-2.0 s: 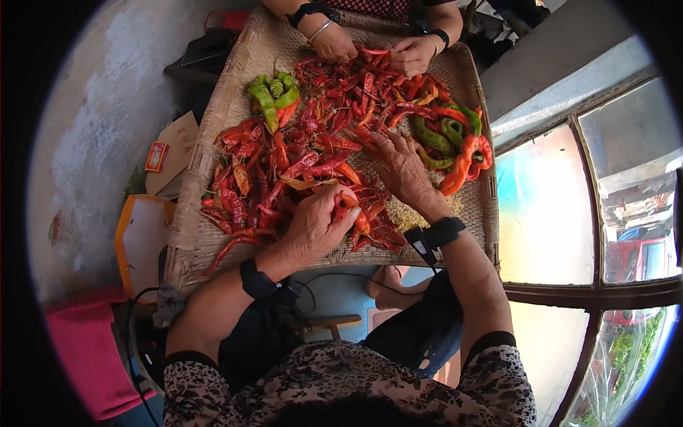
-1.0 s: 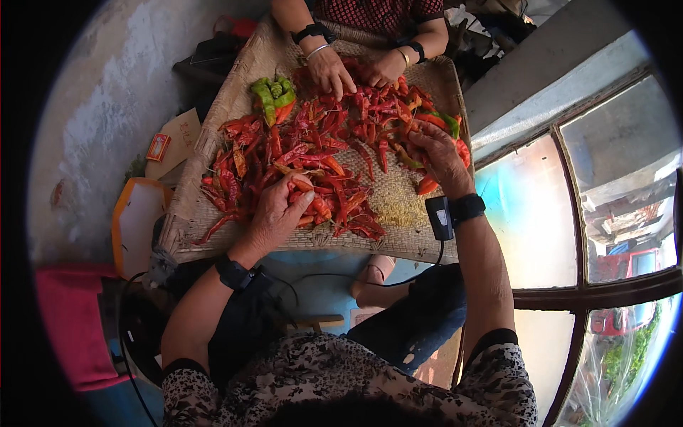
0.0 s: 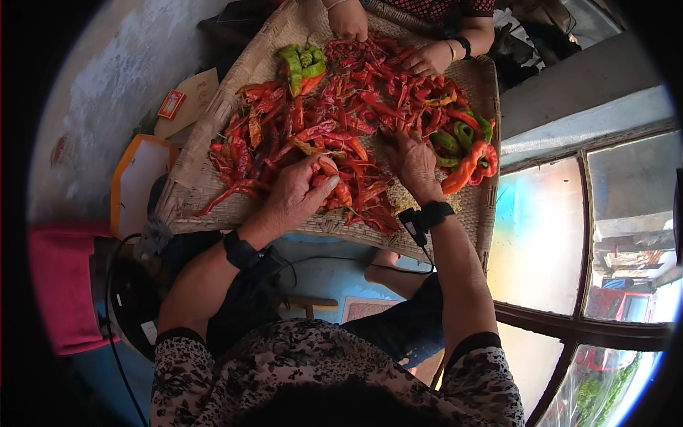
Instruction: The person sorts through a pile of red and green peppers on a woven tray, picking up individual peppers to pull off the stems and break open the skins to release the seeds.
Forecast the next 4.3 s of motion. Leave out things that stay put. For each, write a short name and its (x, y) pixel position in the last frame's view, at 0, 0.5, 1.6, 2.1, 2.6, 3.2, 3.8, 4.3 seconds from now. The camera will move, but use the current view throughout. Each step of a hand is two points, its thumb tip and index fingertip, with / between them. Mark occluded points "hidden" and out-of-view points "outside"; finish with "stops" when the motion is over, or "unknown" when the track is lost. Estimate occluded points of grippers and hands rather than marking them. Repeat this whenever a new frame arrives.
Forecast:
bunch of orange-red peppers: (330, 175) (337, 182) (337, 185) stops
long wrinkled red pepper: hidden hidden hidden hidden (386, 147) (387, 177) (393, 164) (404, 148)
left hand: (335, 174)/(330, 170) (338, 180)/(334, 174) (339, 183)/(336, 177) (340, 185)/(337, 179) stops
right hand: (387, 148)/(395, 131) (420, 168)/(422, 172) (428, 136)/(439, 122) (380, 171)/(378, 157) (399, 165)/(399, 167) (391, 175)/(390, 167) (413, 175)/(410, 169) (427, 162)/(423, 163)

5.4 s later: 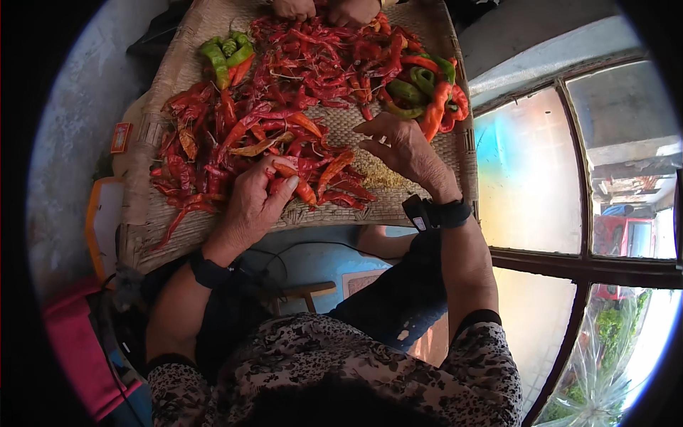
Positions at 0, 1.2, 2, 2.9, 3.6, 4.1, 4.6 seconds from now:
thin dark red pepper: hidden (345, 180) (345, 180) (345, 180) (345, 180) (324, 164) (340, 168)
right hand: (369, 133)/(369, 116) (363, 154)/(367, 148) (356, 168)/(352, 158) (354, 140)/(355, 129) (391, 107)/(400, 90) (349, 169)/(348, 155) (359, 173)/(361, 152)

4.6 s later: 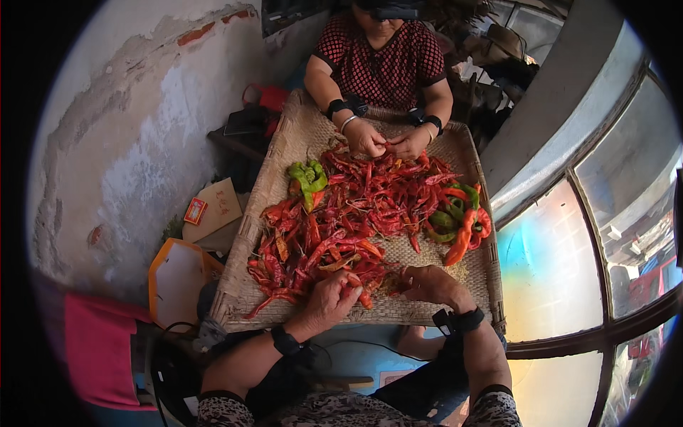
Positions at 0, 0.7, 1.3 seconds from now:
right hand: (405, 286)/(408, 270) (461, 211)/(461, 199) (402, 270)/(394, 261)

